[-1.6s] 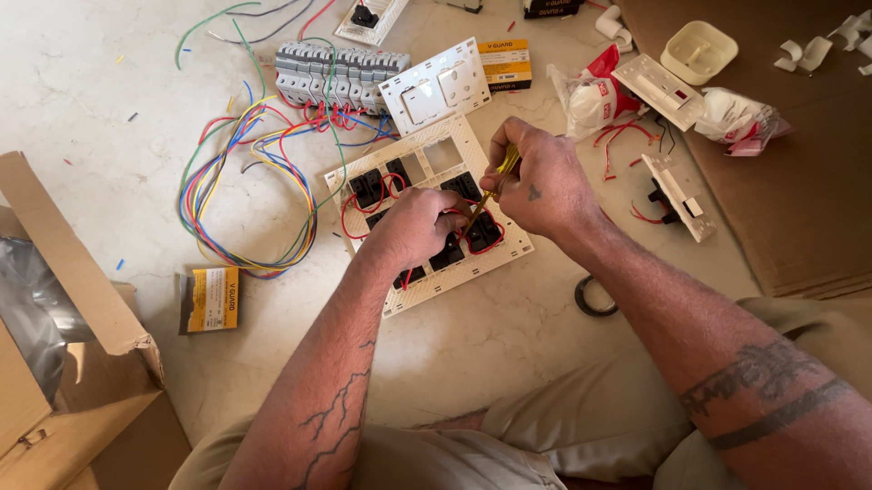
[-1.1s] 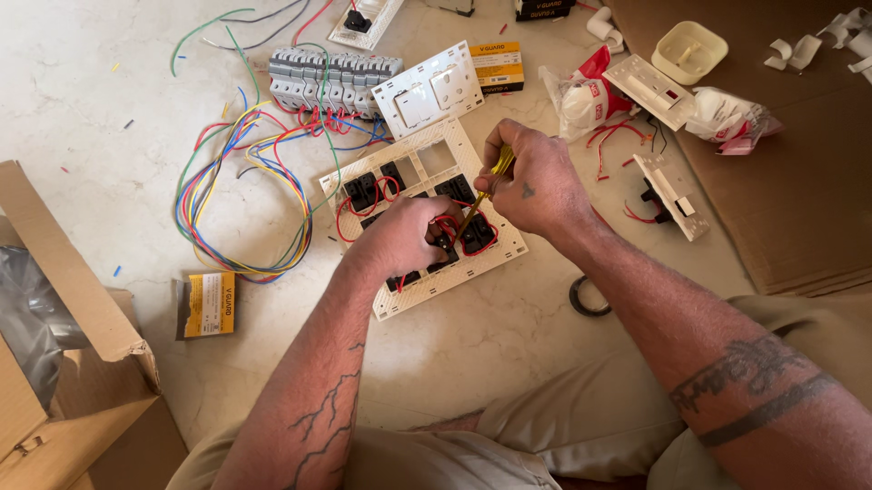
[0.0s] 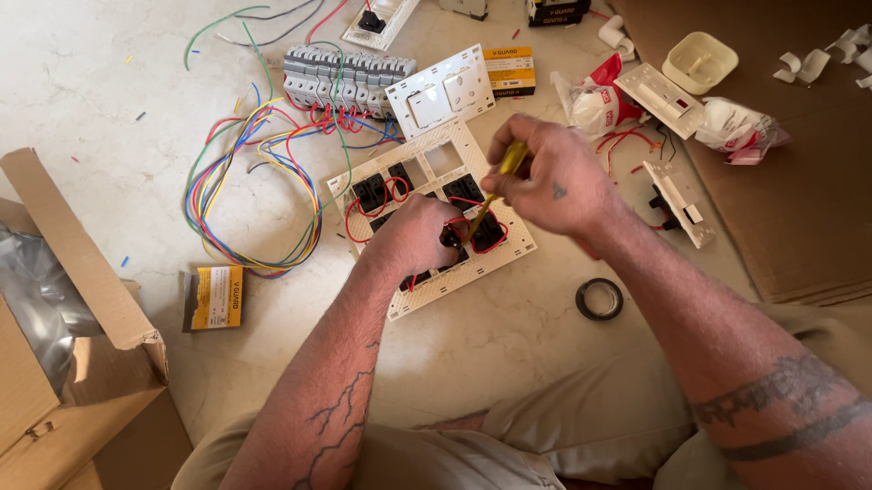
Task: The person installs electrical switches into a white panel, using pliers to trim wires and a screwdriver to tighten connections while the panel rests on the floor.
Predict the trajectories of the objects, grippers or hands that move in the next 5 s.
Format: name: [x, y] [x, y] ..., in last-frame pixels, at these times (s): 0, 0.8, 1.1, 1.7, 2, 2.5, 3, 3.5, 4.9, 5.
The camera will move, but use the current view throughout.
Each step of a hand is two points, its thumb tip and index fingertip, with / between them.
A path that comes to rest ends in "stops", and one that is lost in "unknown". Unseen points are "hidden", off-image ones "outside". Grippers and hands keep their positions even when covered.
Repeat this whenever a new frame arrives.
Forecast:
yellow screwdriver: [499, 186] [465, 200] [472, 198] [454, 207] [452, 204] [450, 205] [449, 209] stops
left hand: [454, 256]/[458, 236] [450, 259]/[455, 231] [448, 259]/[451, 231] [450, 257]/[449, 219] [447, 258]/[448, 233] [451, 257]/[453, 231] [472, 236]/[484, 201] [456, 247]/[463, 218] [471, 236]/[478, 197] [467, 244]/[471, 218]
right hand: [490, 186]/[503, 167] [453, 209]/[461, 180] [461, 199]/[467, 170] [444, 220]/[438, 171] [439, 218]/[417, 164] [434, 220]/[424, 165] [412, 248]/[399, 203] [423, 218]/[415, 172] [425, 225]/[407, 178] [429, 220]/[404, 164]

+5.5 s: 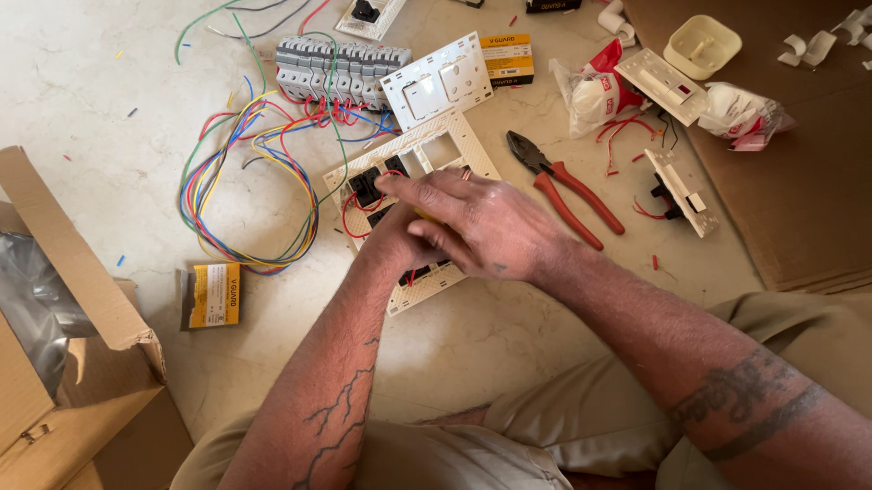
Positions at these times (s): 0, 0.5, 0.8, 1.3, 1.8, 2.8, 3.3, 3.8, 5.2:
white switch panel with red wires: [426, 212] [428, 212] [427, 214] [427, 214] [427, 215] [416, 180] [425, 172] [436, 166] [443, 170]
yellow screwdriver: [425, 215] [425, 223] [440, 204] [447, 200] [462, 198] [495, 210] [512, 212] [527, 221] [524, 218]
left hand: [468, 238]/[475, 188] [471, 235]/[480, 201] [461, 243]/[460, 195] [346, 179]/[283, 192] [388, 202]/[310, 231] [399, 159]/[363, 153] [415, 149]/[363, 152] [428, 149]/[364, 147] [436, 154]/[380, 143]
right hand: [413, 230]/[384, 179] [411, 242]/[394, 195] [425, 218]/[425, 184] [437, 210]/[425, 171] [451, 214]/[459, 187] [490, 218]/[507, 200] [519, 227]/[529, 204] [526, 239]/[541, 212] [522, 210]/[541, 222]

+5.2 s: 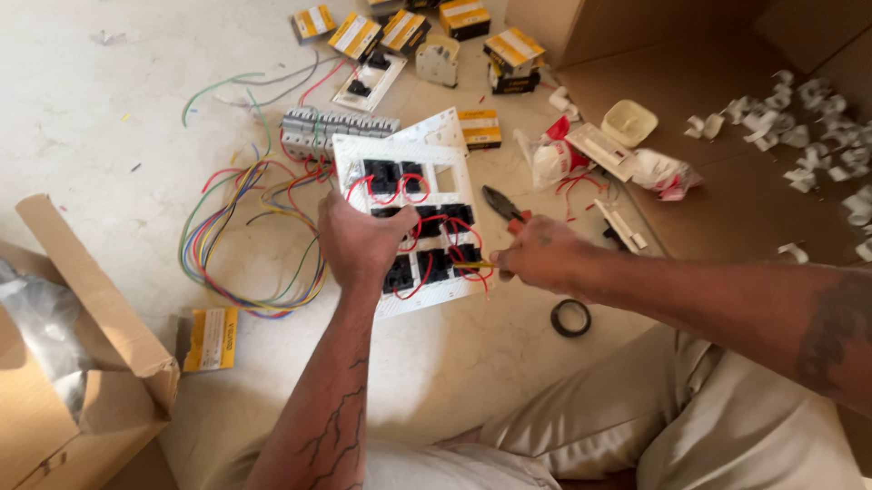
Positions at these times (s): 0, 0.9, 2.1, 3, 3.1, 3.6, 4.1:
white switch panel with red wires: [416, 222] [419, 222] [414, 225] [427, 252] [427, 253] [433, 258] [427, 261]
yellow screwdriver: [488, 264] [485, 263] [477, 261] [508, 212] [505, 214] [484, 215] [455, 291]
left hand: [408, 209]/[357, 200] [412, 211]/[361, 207] [412, 213]/[357, 212] [405, 233]/[389, 242] [405, 239]/[382, 254] [362, 210]/[336, 199] [406, 323]/[401, 297]
right hand: [485, 256]/[502, 268] [494, 260]/[511, 266] [488, 256]/[498, 244] [502, 238]/[516, 237] [492, 238]/[511, 238] [480, 239]/[499, 240] [476, 309]/[456, 283]

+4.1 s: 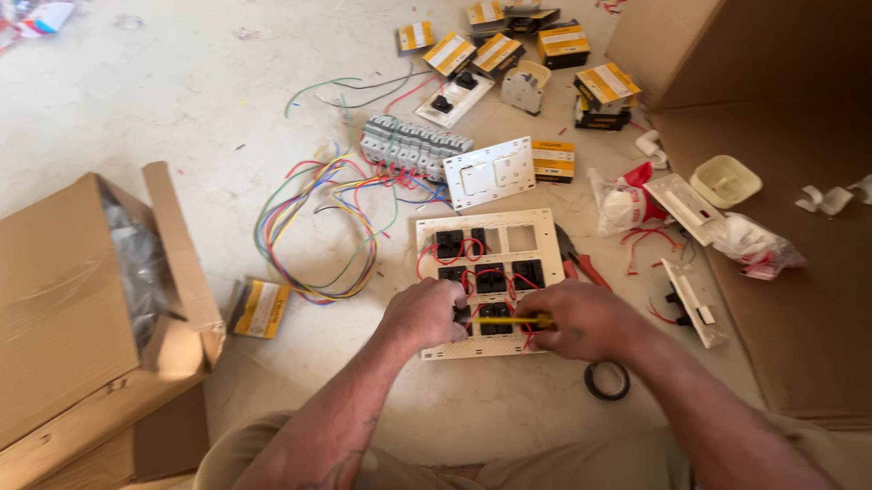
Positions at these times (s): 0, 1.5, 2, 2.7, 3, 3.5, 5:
yellow screwdriver: [512, 320] [532, 265] [536, 268] [509, 296] [498, 295] [494, 302] [539, 265]
left hand: [457, 338]/[457, 312] [478, 320]/[473, 313] [476, 328]/[457, 313] [475, 324]/[461, 313] [466, 318]/[459, 312] [465, 318]/[458, 310] [468, 289]/[462, 276]
right hand: [530, 343]/[515, 311] [526, 282]/[545, 279] [524, 286]/[548, 283] [504, 314]/[520, 303] [498, 314]/[520, 308] [502, 307]/[547, 316] [534, 279]/[544, 264]

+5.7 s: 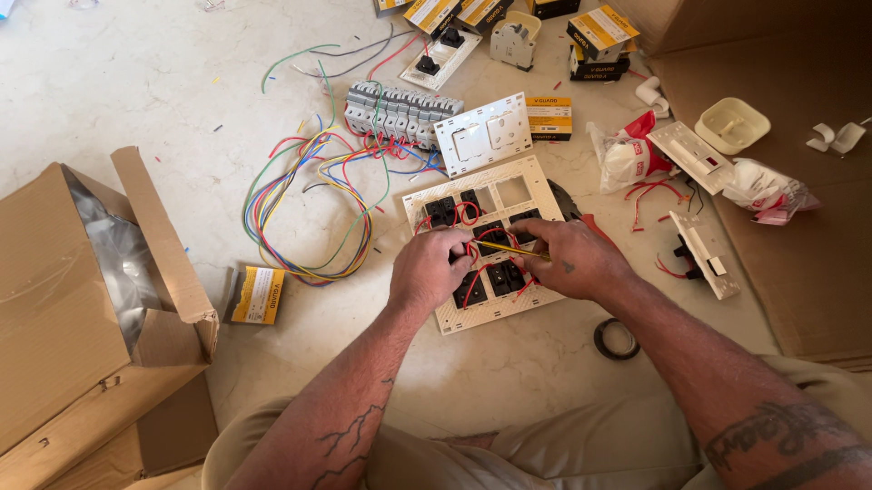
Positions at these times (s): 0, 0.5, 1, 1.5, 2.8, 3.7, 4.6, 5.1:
yellow screwdriver: [515, 250] [536, 231] [509, 255] [504, 264] [505, 226] [524, 233] [546, 231] [552, 230]
left hand: [470, 259]/[470, 241] [474, 259]/[472, 256] [473, 265]/[471, 271] [469, 281]/[472, 281] [459, 277]/[484, 256] [460, 278]/[486, 251] [459, 283]/[493, 262] [464, 283]/[493, 260]
right hand: [519, 263]/[514, 232] [535, 254]/[543, 234] [532, 275]/[501, 217] [528, 293]/[500, 250] [530, 255]/[509, 220] [537, 261]/[511, 219] [552, 250]/[558, 245] [547, 259]/[569, 253]

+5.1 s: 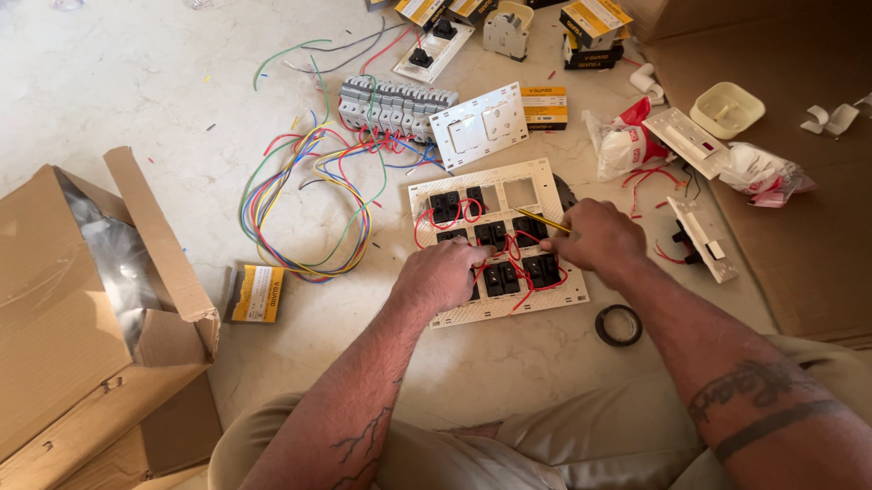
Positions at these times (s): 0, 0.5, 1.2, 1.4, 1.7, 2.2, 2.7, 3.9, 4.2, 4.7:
left hand: [462, 277]/[490, 253] [461, 278]/[491, 251] [465, 278]/[492, 251] [465, 276]/[492, 250] [466, 250]/[479, 234] [454, 270]/[479, 220] [460, 268]/[470, 213] [424, 244]/[430, 228] [418, 246]/[413, 237] [425, 242]/[436, 230]
right hand: [543, 251]/[566, 244] [544, 245]/[570, 224] [525, 252]/[564, 248] stops

